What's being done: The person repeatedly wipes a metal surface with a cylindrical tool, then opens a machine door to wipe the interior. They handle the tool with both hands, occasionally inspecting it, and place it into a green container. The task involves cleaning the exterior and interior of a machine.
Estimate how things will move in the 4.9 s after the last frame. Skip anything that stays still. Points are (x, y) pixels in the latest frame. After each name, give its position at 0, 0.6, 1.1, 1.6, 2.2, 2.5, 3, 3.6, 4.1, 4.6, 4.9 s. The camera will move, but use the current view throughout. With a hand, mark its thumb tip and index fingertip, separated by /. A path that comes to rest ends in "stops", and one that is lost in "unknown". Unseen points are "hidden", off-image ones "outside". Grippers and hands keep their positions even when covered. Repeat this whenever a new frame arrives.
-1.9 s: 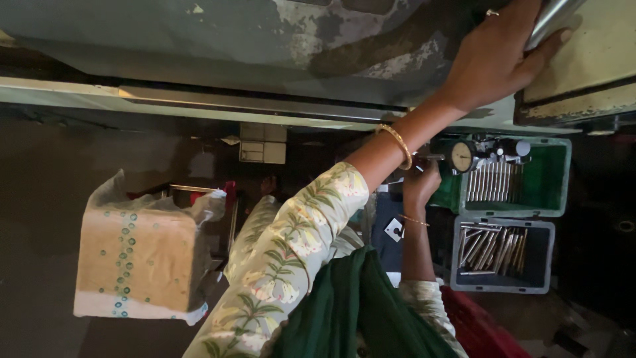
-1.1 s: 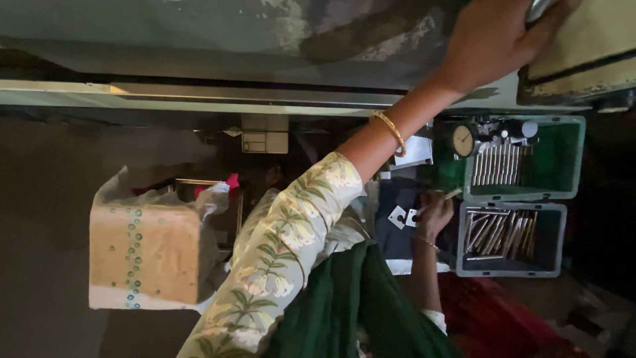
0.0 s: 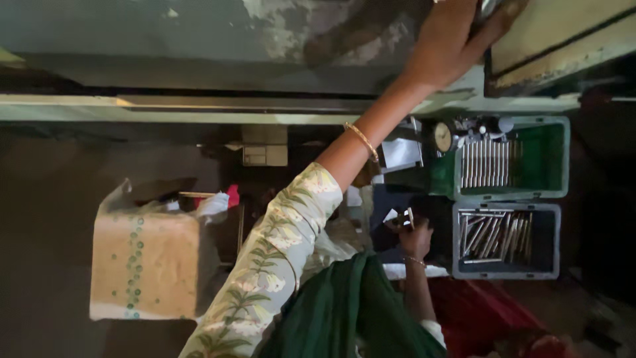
shiny steel rod: (410, 219) (420, 219) (379, 161) (329, 168) (326, 170) (324, 172) (326, 179) (327, 177) (335, 186) (362, 168) (420, 205)
square slotted metal gauge: (405, 218) (405, 217) (352, 158) (310, 156) (321, 163) (321, 166) (326, 173) (327, 172) (335, 175) (344, 172) (400, 203)
left hand: (509, 17)/outside (472, 81)/(477, 47) (331, 151)/(335, 155) (296, 142)/(313, 154) (309, 145)/(325, 159) (309, 146)/(324, 163) (320, 151)/(327, 173) (319, 150)/(325, 172) (331, 153)/(334, 174) (333, 160)/(337, 165) (336, 166)/(325, 151)
right hand: (399, 223)/(419, 220) (403, 214)/(415, 220) (358, 165)/(362, 165) (328, 177)/(328, 160) (330, 178)/(336, 169) (326, 179)/(332, 170) (333, 184)/(329, 180) (320, 185)/(325, 184) (325, 193)/(330, 201) (344, 177)/(346, 176) (405, 199)/(405, 202)

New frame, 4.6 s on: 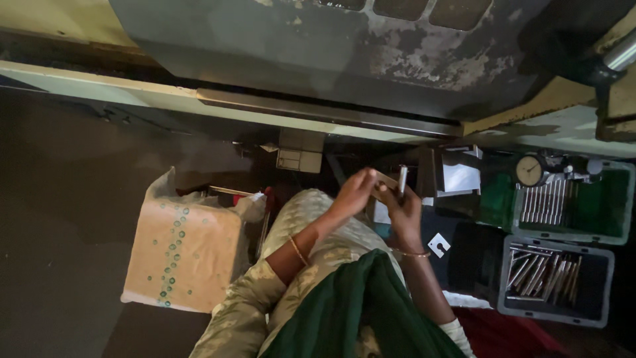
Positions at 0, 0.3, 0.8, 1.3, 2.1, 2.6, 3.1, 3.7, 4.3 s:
shiny steel rod: (402, 183) (455, 226) (442, 241) (449, 250) (379, 163) (363, 174) (358, 175) (354, 180) (354, 185)
square slotted metal gauge: (385, 185) (435, 222) (436, 244) hidden hidden hidden hidden hidden hidden
square slotted metal gauge: (438, 245) (438, 245) (439, 251) (439, 256) (347, 176) (354, 176) (354, 176) (349, 181) (349, 186)
left hand: (374, 172)/(377, 178) (377, 178)/(366, 162) (375, 175)/(365, 160) (367, 173)/(361, 165) (342, 161)/(347, 169) (347, 162)/(354, 164) (351, 162)/(358, 165) (349, 159)/(356, 170) (352, 158)/(355, 173)
right hand: (384, 190)/(385, 189) (440, 219)/(439, 222) (438, 246)/(450, 242) (432, 259)/(451, 252) (375, 177)/(376, 163) (369, 186)/(375, 174) (367, 186)/(374, 175) (363, 190)/(366, 179) (364, 192)/(366, 190)

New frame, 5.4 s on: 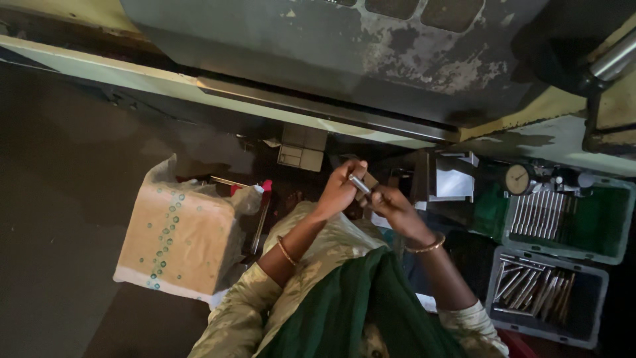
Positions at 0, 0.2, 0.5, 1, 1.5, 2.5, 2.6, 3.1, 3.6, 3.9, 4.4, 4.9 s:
shiny steel rod: (363, 187) (362, 182) (357, 176) (356, 175) (362, 184) (356, 178) (357, 177) (359, 179) (359, 178) (357, 182) (361, 181) (362, 183)
square slotted metal gauge: (366, 186) (364, 180) (361, 175) (361, 173) (365, 175) (357, 170) (358, 170) (360, 172) (361, 172) (362, 174) stops
left hand: (363, 164)/(366, 176) (359, 160)/(362, 171) (353, 156)/(357, 172) (354, 152)/(356, 169) (356, 151)/(358, 167) (348, 150)/(352, 168) (350, 150)/(352, 168) (352, 152)/(356, 169) (353, 151)/(359, 168) (355, 151)/(362, 169) stops
right hand: (371, 193)/(364, 204) (368, 190)/(370, 188) (365, 184)/(365, 181) (363, 182)/(363, 181) (354, 188)/(366, 196) (358, 188)/(367, 180) (358, 188)/(367, 180) (361, 190)/(369, 182) (361, 189)/(368, 182) (365, 189)/(365, 189) (369, 188)/(370, 185) (368, 189)/(371, 191)

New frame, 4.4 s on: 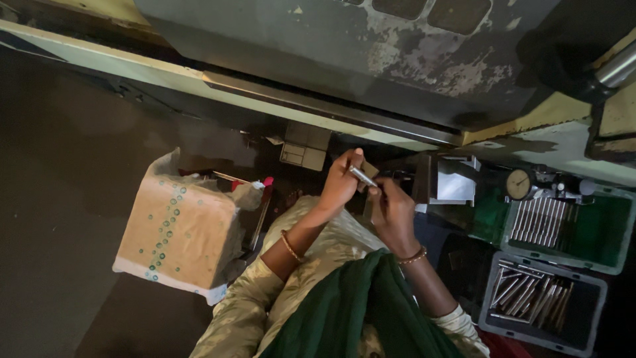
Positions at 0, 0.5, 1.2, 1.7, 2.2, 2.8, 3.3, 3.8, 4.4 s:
shiny steel rod: (366, 179) (366, 181) (365, 186) (372, 186) (375, 188) (372, 189) (373, 185) (376, 190) (392, 188)
square slotted metal gauge: (368, 173) (369, 176) (372, 181) stops
left hand: (360, 152)/(363, 170) (362, 154)/(364, 171) (370, 156)/(373, 172) (376, 159)/(375, 177) (373, 158)/(373, 175) (371, 157)/(373, 171) (372, 154)/(374, 171) (374, 156)/(374, 175) (363, 162)/(365, 174)
right hand: (373, 186)/(375, 184) (372, 187)/(376, 190) (372, 193)/(372, 197) (376, 197)/(369, 201) (368, 195)/(372, 196) (378, 195)/(376, 198) (380, 192)/(375, 194) (364, 196)/(374, 205) (374, 194)/(381, 189)

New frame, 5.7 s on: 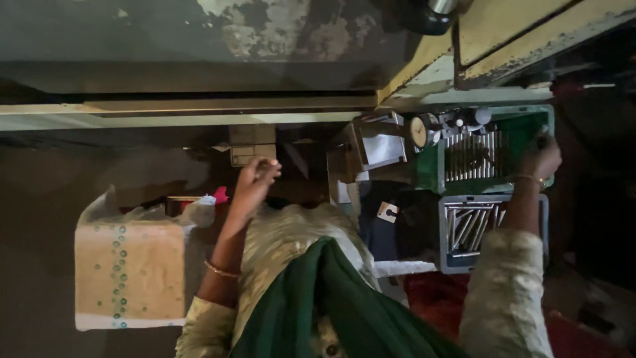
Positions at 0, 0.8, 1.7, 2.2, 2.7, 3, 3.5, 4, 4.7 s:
shiny steel rod: (544, 137) (530, 135) (519, 166) (519, 166) (519, 166) hidden hidden hidden hidden
shiny steel rod: hidden hidden hidden hidden (542, 257) (452, 177) (490, 10) outside outside
left hand: (275, 166)/(275, 163) (260, 162)/(261, 163) (268, 150)/(269, 150) (260, 148)/(262, 149) (250, 146)/(253, 144) (262, 139)/(264, 137) (158, 192)/(167, 194) (181, 83)/(183, 78) outside
right hand: (534, 136)/(542, 132) (519, 143)/(523, 141) (533, 199)/(556, 208) (449, 214)/(464, 215) (524, 259)/(530, 253) (437, 202)/(458, 178) outside outside outside

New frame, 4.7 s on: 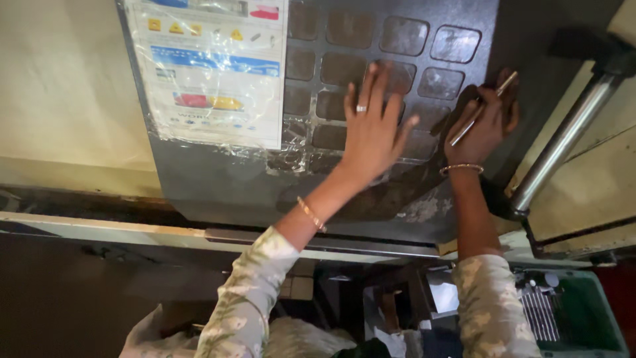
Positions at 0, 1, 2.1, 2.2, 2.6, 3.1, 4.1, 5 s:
left hand: (412, 120)/(399, 95) (396, 116)/(403, 91) stops

